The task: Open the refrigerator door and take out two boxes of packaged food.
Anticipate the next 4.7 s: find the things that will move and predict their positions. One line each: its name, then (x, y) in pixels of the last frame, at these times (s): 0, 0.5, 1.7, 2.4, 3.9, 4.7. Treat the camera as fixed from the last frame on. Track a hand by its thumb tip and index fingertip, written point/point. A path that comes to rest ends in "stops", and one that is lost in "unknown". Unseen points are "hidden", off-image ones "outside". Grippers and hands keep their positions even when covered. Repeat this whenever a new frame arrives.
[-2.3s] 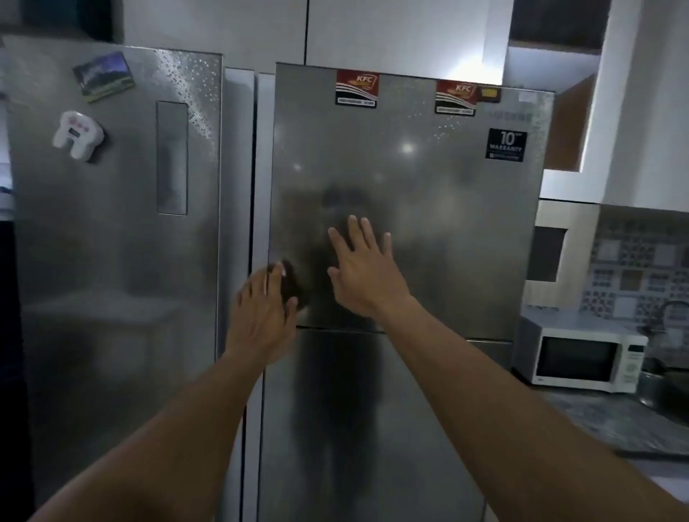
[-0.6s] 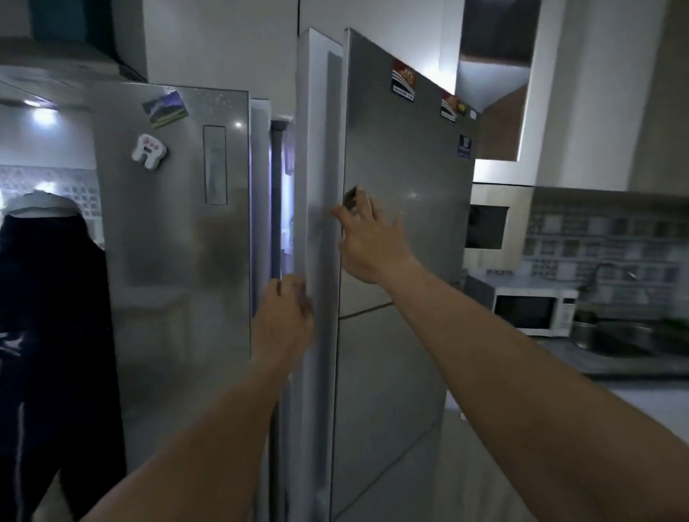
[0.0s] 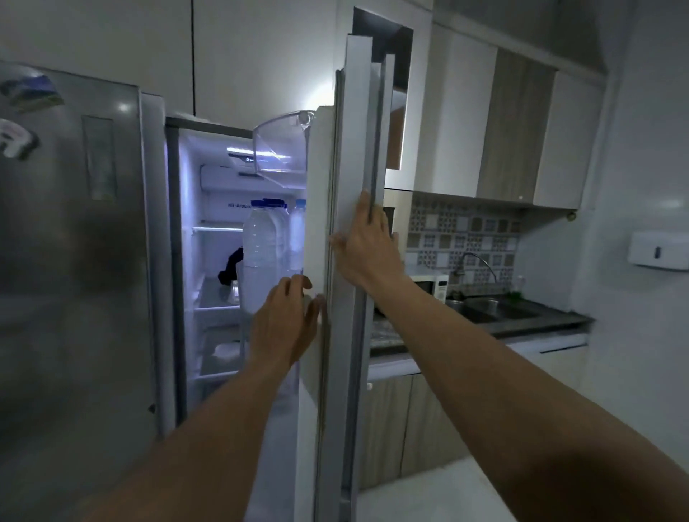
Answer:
stainless steel refrigerator door with KFC magnets: (339, 291) (381, 305) (438, 304) (444, 292) (407, 302) (433, 296)
left hand: (319, 295)/(308, 287) (341, 289)/(339, 274) (432, 283)/(418, 254) (433, 282)/(418, 255) (444, 277)/(435, 253) (309, 270)/(300, 246)
right hand: (337, 233)/(369, 192) (438, 266)/(463, 209) (468, 286)/(487, 252) (469, 276)/(498, 252) (478, 279)/(496, 246) (343, 261)/(350, 236)

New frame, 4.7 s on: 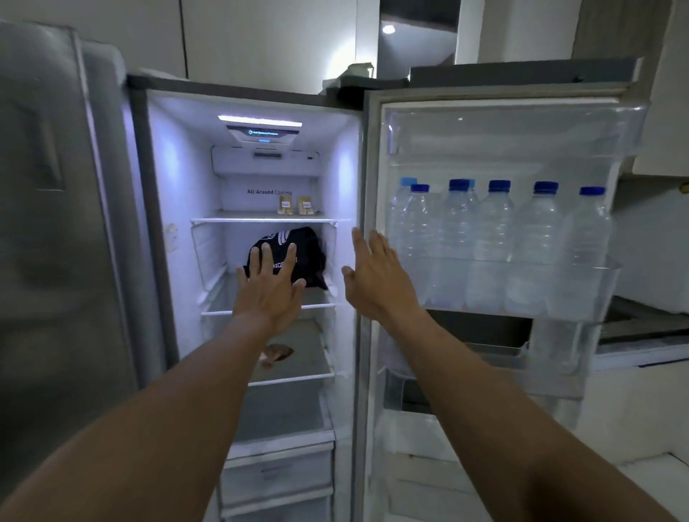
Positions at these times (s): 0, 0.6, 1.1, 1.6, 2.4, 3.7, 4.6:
clear plastic box of yellow food: (253, 289) (253, 289) (253, 289) (253, 289) (248, 284) (233, 283) (350, 287)
clear plastic box of yellow food: (279, 290) (279, 290) (279, 290) (279, 290) (283, 286) (290, 290) (455, 314)
left hand: (300, 276)/(289, 242) (253, 279)/(246, 255) (256, 276)/(249, 261) (262, 285)/(255, 271) (263, 299)/(248, 280) (250, 306)/(237, 268) (375, 326)/(368, 265)
right hand: (348, 264)/(360, 225) (286, 278)/(299, 254) (280, 278)/(291, 262) (272, 283)/(278, 272) (272, 297)/(286, 277) (273, 305)/(299, 275) (424, 341)/(476, 278)

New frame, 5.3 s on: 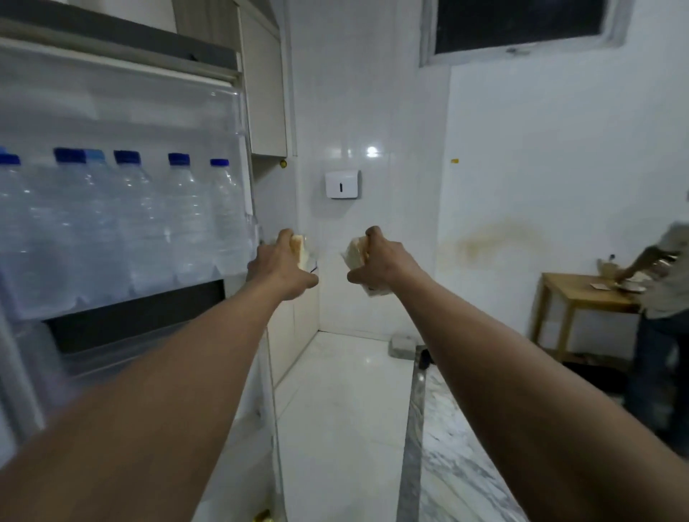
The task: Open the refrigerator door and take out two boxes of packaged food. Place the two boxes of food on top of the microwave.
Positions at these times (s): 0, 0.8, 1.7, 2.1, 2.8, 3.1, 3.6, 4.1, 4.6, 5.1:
clear plastic box of yellow food: (298, 255) (360, 224) (304, 213) (278, 214) (229, 224) (202, 222) (165, 226) (137, 234) (127, 238) (125, 237)
clear plastic box of yellow food: (360, 259) (404, 228) (337, 213) (307, 212) (252, 218) (226, 216) (188, 221) (158, 231) (146, 234) (144, 233)
left hand: (317, 280)/(293, 235) (372, 241)/(354, 213) (315, 224)/(297, 205) (289, 224)/(270, 207) (238, 233)/(217, 217) (212, 231)/(192, 214) (175, 233)/(154, 219) (148, 241)/(126, 228) (135, 241)/(114, 231) (135, 240)/(114, 230)
right hand: (348, 275)/(368, 239) (399, 238)/(409, 216) (333, 223)/(337, 205) (305, 222)/(304, 203) (251, 227)/(247, 213) (227, 224)/(222, 211) (185, 229)/(183, 216) (157, 238)/(154, 225) (143, 241)/(144, 226) (140, 241)/(142, 225)

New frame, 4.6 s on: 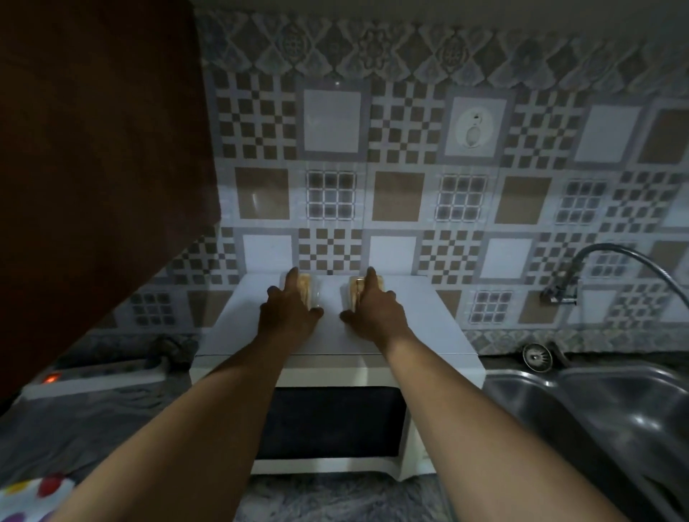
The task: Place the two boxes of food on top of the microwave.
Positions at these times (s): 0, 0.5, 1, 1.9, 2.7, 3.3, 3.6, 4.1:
clear plastic box of yellow food: (358, 295) (360, 288) (377, 293) (377, 293) hidden hidden hidden hidden
left hand: (322, 307)/(292, 266) (328, 301)/(300, 259) (311, 285)/(283, 247) outside unknown
right hand: (340, 313)/(375, 267) (338, 309)/(375, 260) (345, 290)/(389, 249) (252, 404)/(316, 262) unknown

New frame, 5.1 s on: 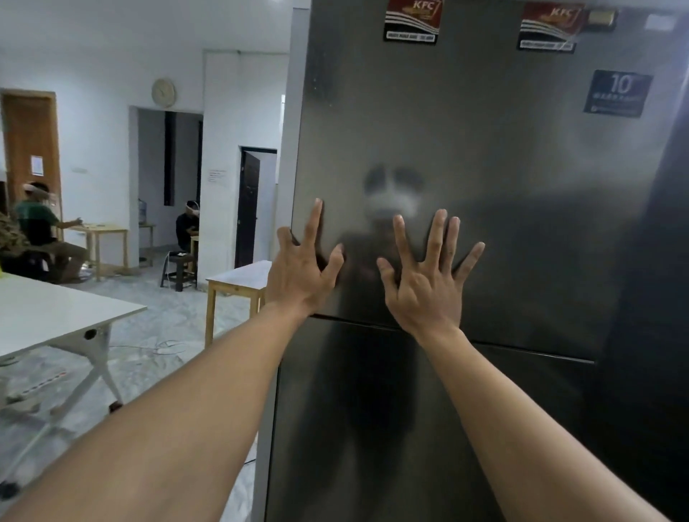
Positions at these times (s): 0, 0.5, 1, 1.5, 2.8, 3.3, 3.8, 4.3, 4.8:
stainless steel refrigerator door with KFC magnets: (452, 301) (426, 293) (430, 285) (450, 273) (484, 276) outside outside outside hidden
left hand: (341, 242)/(314, 195) (346, 235)/(324, 200) (371, 235)/(357, 207) (407, 233)/(404, 209) (487, 250)/(489, 226) (466, 262)/(483, 241) (437, 282)/(471, 258) (463, 397)/(552, 360) unknown
right hand: (384, 262)/(404, 219) (383, 256)/(400, 221) (403, 249)/(418, 220) (436, 228)/(446, 199) (495, 262)/(503, 227) (457, 279)/(480, 250) (403, 319)/(425, 287) outside unknown

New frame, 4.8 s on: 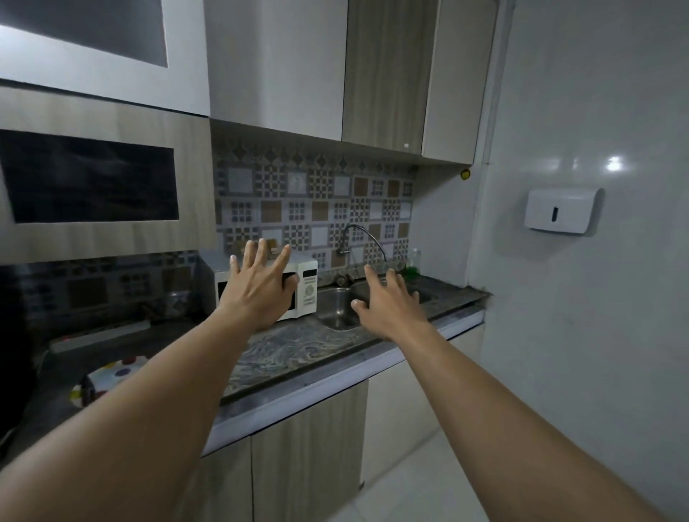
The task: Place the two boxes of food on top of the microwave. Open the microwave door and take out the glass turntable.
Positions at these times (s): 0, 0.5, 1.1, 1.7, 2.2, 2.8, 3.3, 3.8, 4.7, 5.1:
left hand: (295, 272)/(287, 241) (316, 251)/(307, 232) (313, 253)/(304, 240) (301, 265)/(295, 258) (302, 279)/(301, 283) (300, 280)/(301, 286) (300, 279)/(302, 284) (304, 282)/(304, 288) (291, 263)/(281, 265) (293, 262)/(286, 271)
right hand: (355, 299)/(368, 264) (352, 263)/(359, 241) (334, 257)/(336, 242) (312, 259)/(309, 249) (311, 262)/(304, 258) (310, 262)/(305, 259) (310, 261)/(305, 259) (315, 263)/(306, 259) (313, 260)/(306, 261) (298, 263)/(295, 262)

